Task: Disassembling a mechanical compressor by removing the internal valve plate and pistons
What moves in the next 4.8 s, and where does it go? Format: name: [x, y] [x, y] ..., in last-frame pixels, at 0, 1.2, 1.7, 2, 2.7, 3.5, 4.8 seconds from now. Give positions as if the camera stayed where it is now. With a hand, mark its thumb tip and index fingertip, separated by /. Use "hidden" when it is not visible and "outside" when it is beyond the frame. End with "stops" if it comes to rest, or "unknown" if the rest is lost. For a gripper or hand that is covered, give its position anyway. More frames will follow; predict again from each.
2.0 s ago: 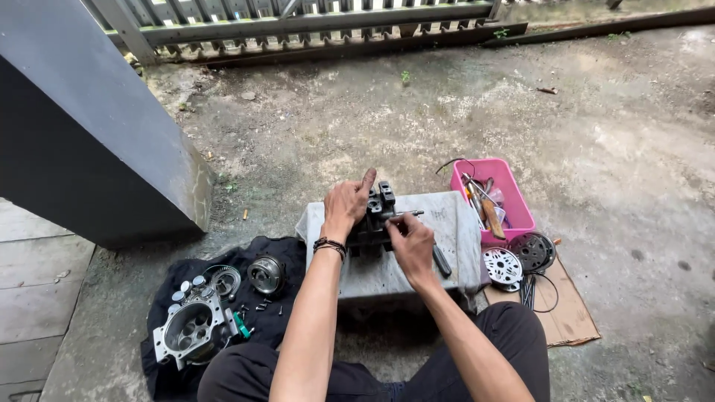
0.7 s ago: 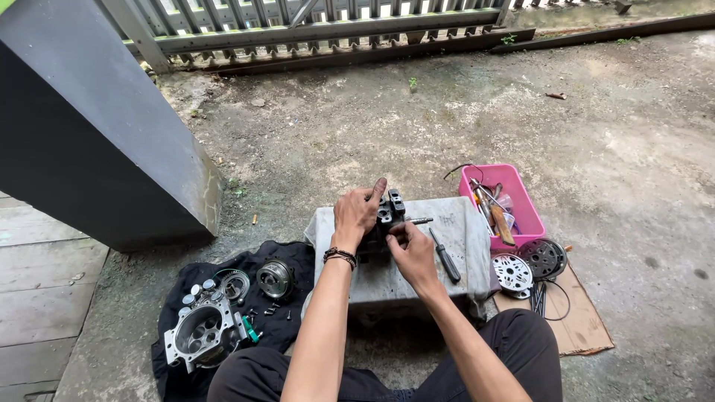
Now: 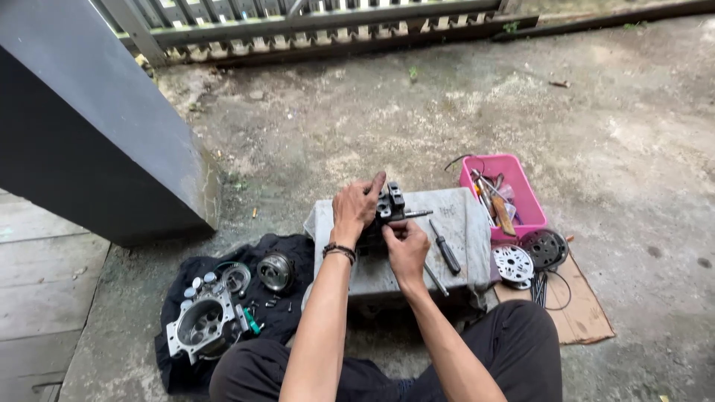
dark metal compressor cylinder block: [382, 217] [381, 219] [380, 219] [382, 224] [379, 224] [373, 223] [401, 237]
small dark metal piece: hidden [396, 236] [404, 248] [438, 244] [433, 246] hidden hidden
left hand: [384, 174]/[371, 206] [383, 176]/[377, 202] [384, 179]/[378, 197] [397, 202]/[381, 195] [366, 191]/[374, 183] [362, 229]/[340, 208] [412, 268]/[364, 210]
right hand: [386, 228]/[388, 227] [381, 237]/[385, 237] [389, 249]/[394, 249] [428, 245]/[432, 245] [432, 252]/[435, 242] [390, 219]/[397, 208] [428, 231]/[422, 237]

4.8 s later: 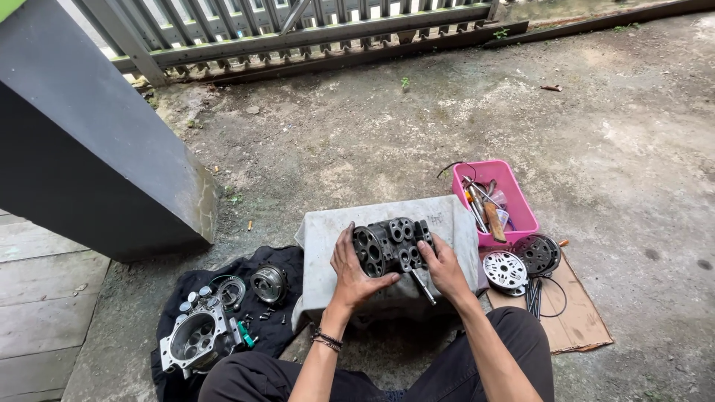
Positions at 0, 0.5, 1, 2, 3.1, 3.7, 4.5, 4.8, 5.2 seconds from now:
dark metal compressor cylinder block: [391, 247] [387, 248] [391, 243] [382, 244] [373, 252] [382, 251] [389, 242] stops
left hand: [402, 278]/[354, 221] [404, 294]/[348, 231] [379, 273]/[354, 230] [390, 259]/[343, 230] [361, 248]/[335, 231] [392, 270]/[343, 230] [407, 255]/[350, 221] [403, 250]/[352, 218] [392, 257]/[362, 226]
right hand: [417, 240]/[411, 246] [420, 230]/[414, 238] [431, 227]/[425, 234] [411, 236]/[411, 242] [393, 255]/[397, 246] [410, 252]/[408, 248] [417, 235]/[411, 248] [418, 231]/[414, 242] [423, 223]/[417, 232]

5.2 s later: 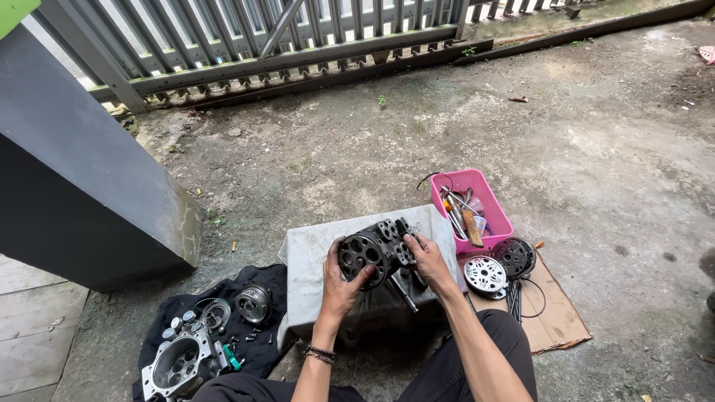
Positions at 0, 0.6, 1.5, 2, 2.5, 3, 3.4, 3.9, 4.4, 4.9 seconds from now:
dark metal compressor cylinder block: [374, 254] [376, 254] [372, 254] [370, 252] [383, 255] [383, 258] [383, 257] [383, 260] [362, 263] [343, 255]
left hand: [378, 269]/[347, 240] [383, 268]/[350, 241] [352, 264]/[344, 244] [356, 262]/[349, 243] [360, 262]/[357, 244] [366, 271]/[358, 246] [370, 273]/[358, 246] [364, 271]/[353, 250] [346, 281]/[339, 269] [327, 274]/[313, 263]
right hand: [407, 233]/[402, 243] [415, 230]/[411, 233] [408, 229]/[404, 234] [406, 227]/[403, 231] [409, 230]/[405, 232] [412, 233]/[408, 233] [408, 232]/[404, 233] [409, 234]/[405, 236] [384, 229]/[378, 235] [362, 234]/[360, 247]

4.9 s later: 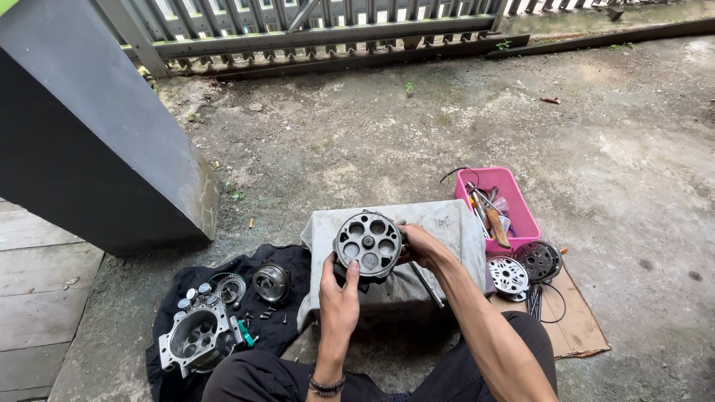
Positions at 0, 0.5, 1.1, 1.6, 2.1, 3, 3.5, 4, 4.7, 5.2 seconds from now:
dark metal compressor cylinder block: [369, 247] [378, 241] [378, 250] [370, 268] [366, 287] [367, 266] [361, 267] [358, 267] [362, 263] [367, 257]
left hand: [357, 265]/[341, 251] [369, 244]/[355, 236] [370, 251]/[347, 234] [359, 293]/[353, 251] [361, 316]/[345, 263] [362, 292]/[346, 243] [356, 288]/[341, 246] [354, 288]/[338, 249] [368, 287]/[349, 247] [382, 280]/[347, 235]
right hand: [388, 227]/[383, 240] [396, 232]/[391, 243] [393, 235]/[389, 246] [387, 236]/[383, 254] [375, 245]/[371, 250] [369, 225]/[367, 229] [365, 222]/[366, 233] [383, 256]/[383, 234] [381, 265]/[378, 232] [389, 256]/[385, 228]

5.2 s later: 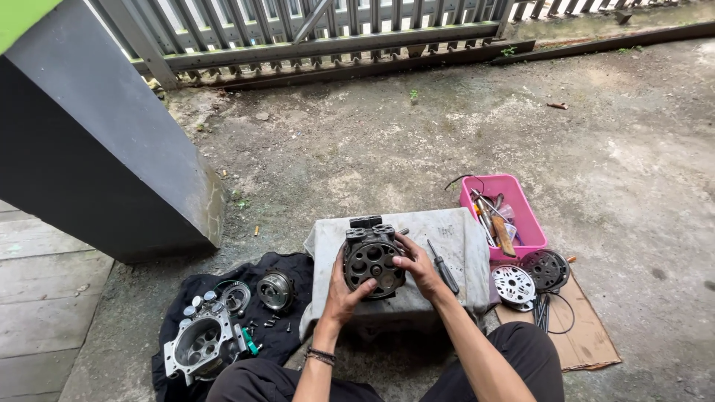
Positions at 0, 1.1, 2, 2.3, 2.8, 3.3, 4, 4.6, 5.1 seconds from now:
round silver valve plate: [513, 284] [513, 284] [513, 284] [512, 274] [511, 271] [512, 275] [518, 276] [488, 243] [469, 246]
left hand: [386, 284]/[352, 239] [356, 312]/[338, 277] [513, 293]/[519, 285] [510, 273]/[515, 266] [505, 275]/[506, 264] [506, 273]/[505, 263] [505, 266]/[504, 260] [469, 249]/[461, 236] [473, 262]/[446, 232]
right hand: [395, 259]/[391, 231] [463, 287]/[459, 275] [532, 276]/[544, 279] [515, 279]/[538, 279] [497, 291]/[524, 275] [502, 294]/[526, 284] [516, 284]/[528, 284] [492, 246]/[496, 245] [471, 253]/[481, 247]

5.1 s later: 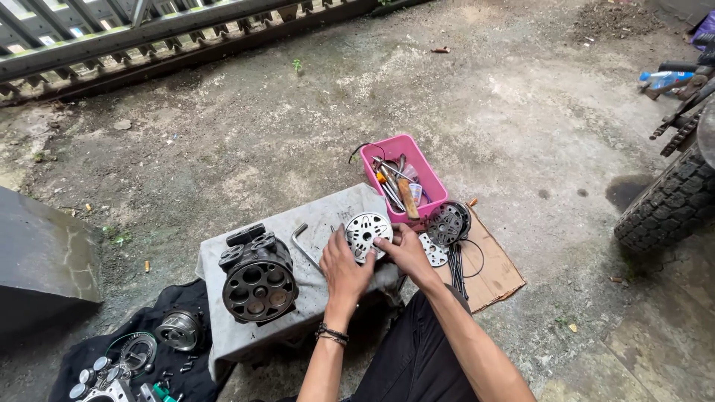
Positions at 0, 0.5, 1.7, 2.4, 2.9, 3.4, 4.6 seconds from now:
thin lobed reed plate: [432, 250] [432, 250] [432, 250] [432, 250] [432, 250] [442, 261] [398, 246]
grey perforated metal disc: [447, 222] [447, 222] [437, 226] [431, 234] [417, 237] [417, 237] hidden
left hand: [375, 252]/[342, 225] [390, 266]/[359, 217] [398, 257]/[360, 217] [399, 258]/[362, 219] [397, 258]/[362, 220] [399, 258]/[363, 220] [353, 236]/[351, 218]
right hand: [373, 240]/[384, 229] [386, 266]/[392, 234] [422, 272]/[425, 252] [423, 273]/[428, 256] [429, 275]/[438, 266] [433, 278]/[451, 266] [407, 256]/[410, 238]

